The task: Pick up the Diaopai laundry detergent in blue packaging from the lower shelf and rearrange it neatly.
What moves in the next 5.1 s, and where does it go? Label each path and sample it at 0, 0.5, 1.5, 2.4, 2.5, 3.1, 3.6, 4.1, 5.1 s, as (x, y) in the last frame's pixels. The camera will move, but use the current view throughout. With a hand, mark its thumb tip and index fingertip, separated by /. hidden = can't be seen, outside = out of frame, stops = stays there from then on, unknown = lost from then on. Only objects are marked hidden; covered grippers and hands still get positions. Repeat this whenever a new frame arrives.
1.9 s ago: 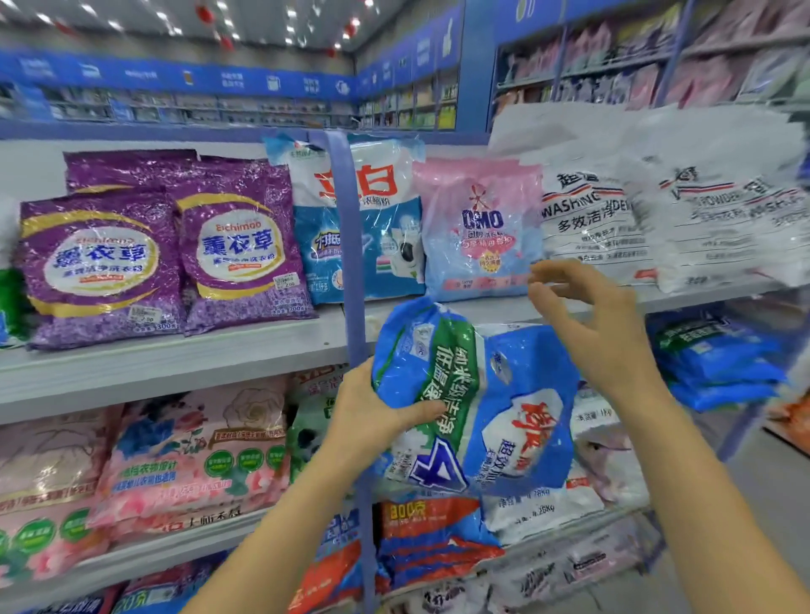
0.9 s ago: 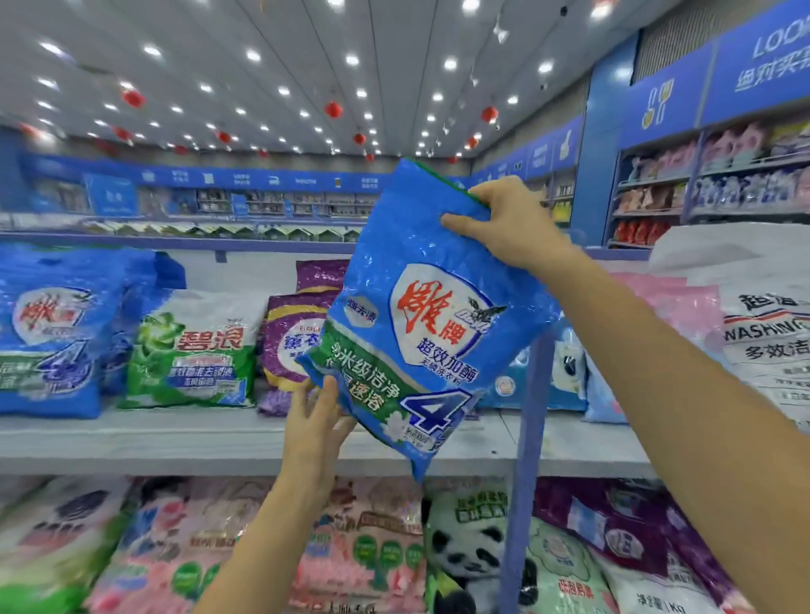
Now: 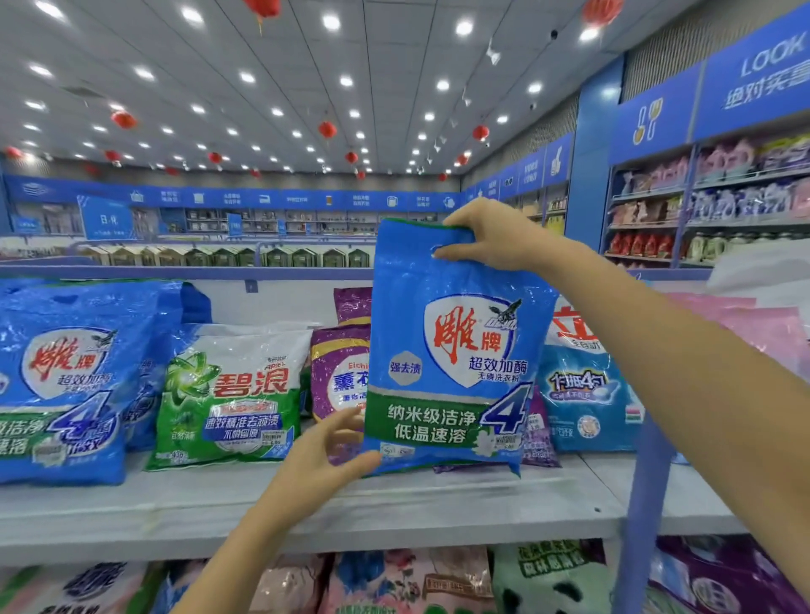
blue Diaopai detergent bag: (453, 348) (433, 378) (432, 381) (350, 326) (292, 328) outside outside outside outside
left hand: (379, 438)/(368, 401) (391, 362)/(392, 355) (419, 446)/(406, 413) (299, 411)/(292, 393) (246, 412)/(237, 403) outside outside outside outside
right hand: (426, 254)/(437, 250) (476, 259)/(486, 234) (472, 427)/(491, 379) (381, 412)/(385, 381) (331, 416)/(336, 384) outside/(26, 398) outside outside outside

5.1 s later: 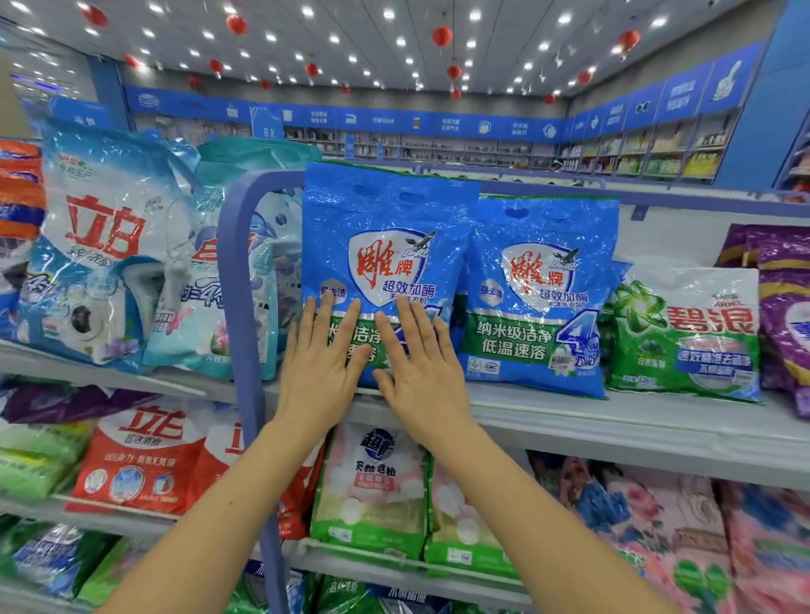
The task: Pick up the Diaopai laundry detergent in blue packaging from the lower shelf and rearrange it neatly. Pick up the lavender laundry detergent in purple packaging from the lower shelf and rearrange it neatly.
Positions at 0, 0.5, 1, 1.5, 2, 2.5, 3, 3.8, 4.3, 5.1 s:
blue Diaopai detergent bag: (383, 272) (386, 272) (476, 310) stops
left hand: (366, 341)/(350, 299) (379, 346)/(368, 300) (703, 478)/(716, 443) outside outside outside outside outside outside outside
right hand: (377, 365)/(387, 313) (441, 377)/(436, 323) outside outside unknown

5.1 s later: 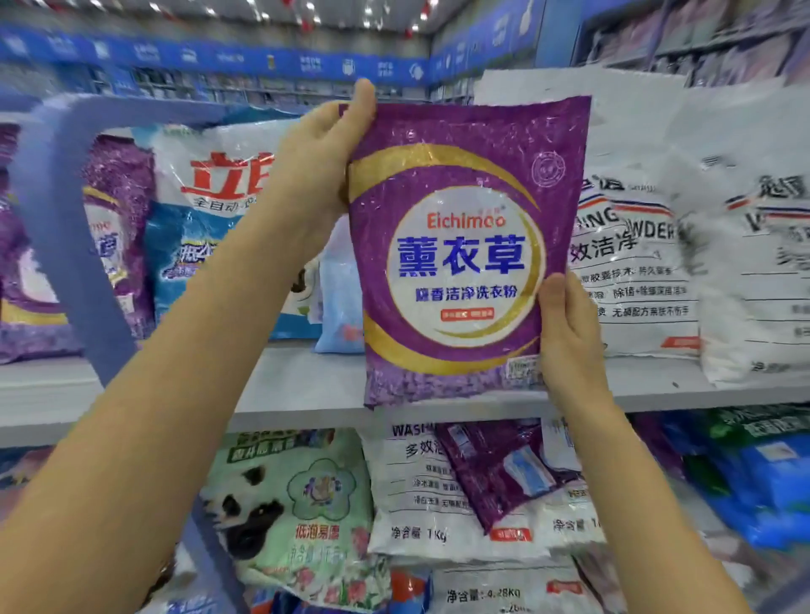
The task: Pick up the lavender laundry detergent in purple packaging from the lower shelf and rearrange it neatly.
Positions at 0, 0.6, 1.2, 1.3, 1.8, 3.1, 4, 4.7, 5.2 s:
purple lavender detergent bag: (463, 253) (438, 269) (292, 305) (123, 347) outside outside outside hidden hidden
purple lavender detergent bag: (506, 466) (506, 466) (506, 466) (506, 466) (506, 466) (506, 466) (506, 466) (506, 466) (499, 450)
left hand: (364, 94)/(391, 121) (390, 264)/(392, 254) (169, 338)/(184, 343) outside/(13, 401) outside outside outside (451, 508)/(455, 476) (439, 488)/(446, 469)
right hand: (545, 268)/(517, 263) (520, 225)/(488, 250) (402, 257)/(371, 257) (302, 335)/(306, 303) outside outside (8, 437)/(52, 413) (470, 491)/(499, 453) (480, 482)/(488, 453)

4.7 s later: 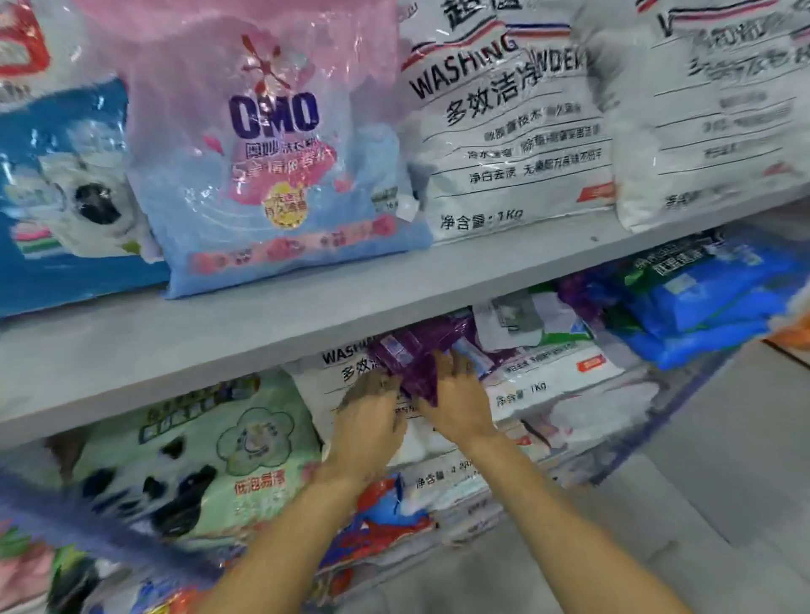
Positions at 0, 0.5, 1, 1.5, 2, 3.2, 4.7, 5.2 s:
purple lavender detergent bag: (433, 351) (436, 349) (395, 421) (411, 411) (510, 423) (346, 130) (349, 134) hidden
left hand: (396, 418)/(396, 386) (381, 402)/(385, 382) (377, 413)/(408, 408) (380, 426)/(344, 372) (469, 444)/(410, 372) (185, 17)/(222, 27) (346, 282)/(295, 208) outside
right hand: (414, 396)/(436, 352) (423, 385)/(426, 354) (413, 480)/(410, 408) (450, 392)/(438, 390) (597, 425)/(544, 388) (442, 14)/(432, 11) (421, 62)/(402, 56) unknown

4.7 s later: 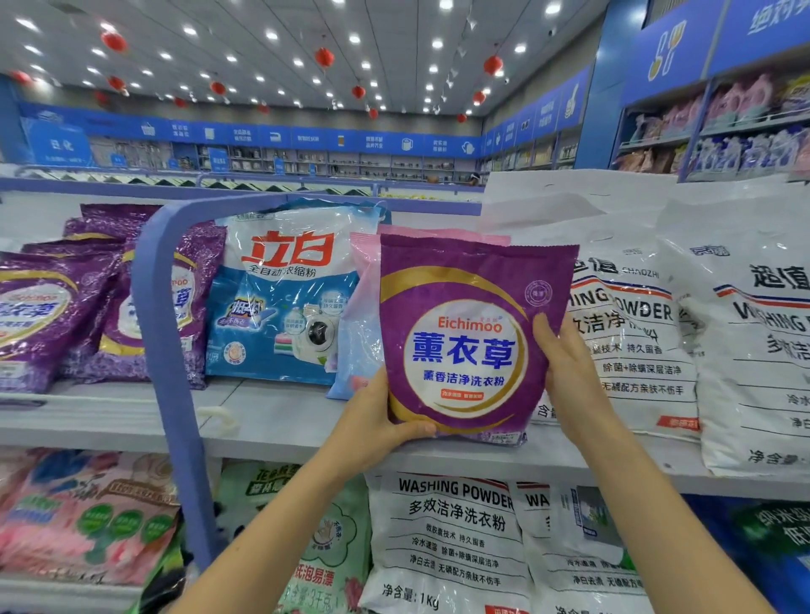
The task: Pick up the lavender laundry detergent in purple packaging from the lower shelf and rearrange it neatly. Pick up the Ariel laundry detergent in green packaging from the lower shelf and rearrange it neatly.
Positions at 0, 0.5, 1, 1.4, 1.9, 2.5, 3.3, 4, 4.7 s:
purple lavender detergent bag: (468, 339) (265, 298) (19, 271) (135, 281) (140, 312) (121, 316) stops
green and white Ariel detergent bag: (592, 525) (592, 525) (592, 525) (592, 525) (592, 525) (592, 525) (592, 525) (627, 522) (662, 569)
left hand: (439, 426)/(423, 367) (206, 428)/(193, 349) outside (63, 312)/(83, 315) (91, 333)/(84, 312) (52, 382)/(45, 347) (552, 601)/(553, 574) (581, 593)/(550, 547) outside/(580, 552)
right hand: (519, 317)/(513, 303) (273, 437)/(323, 350) (12, 326)/(31, 299) (156, 323)/(178, 298) (151, 343)/(190, 315) (134, 417)/(146, 390) (635, 576)/(633, 549) (626, 547)/(609, 511) (738, 568)/(719, 587)

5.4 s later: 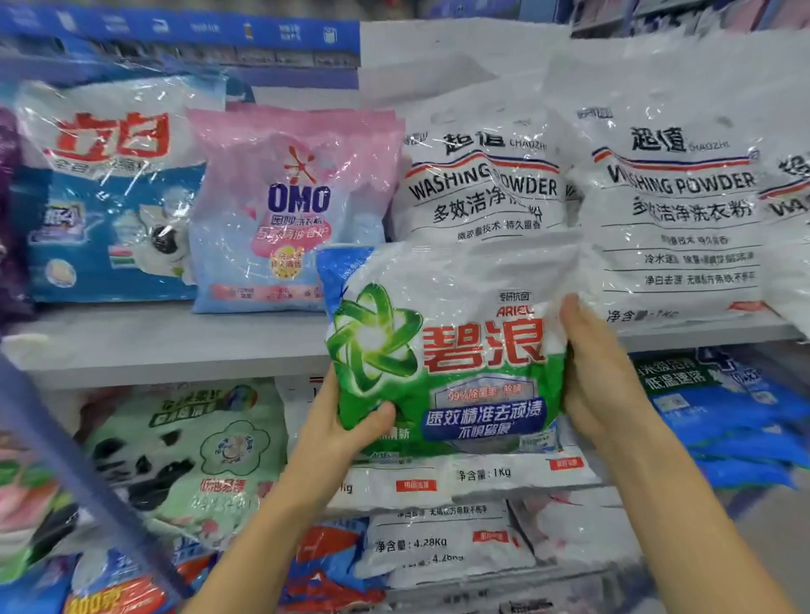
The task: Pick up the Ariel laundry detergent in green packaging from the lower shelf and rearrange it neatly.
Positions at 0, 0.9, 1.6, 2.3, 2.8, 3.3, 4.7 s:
green and white Ariel detergent bag: (449, 348) (299, 304) outside outside outside outside hidden
left hand: (413, 410)/(378, 359) (262, 336)/(246, 318) unknown
right hand: (557, 289)/(516, 287) (147, 152)/(202, 182) unknown

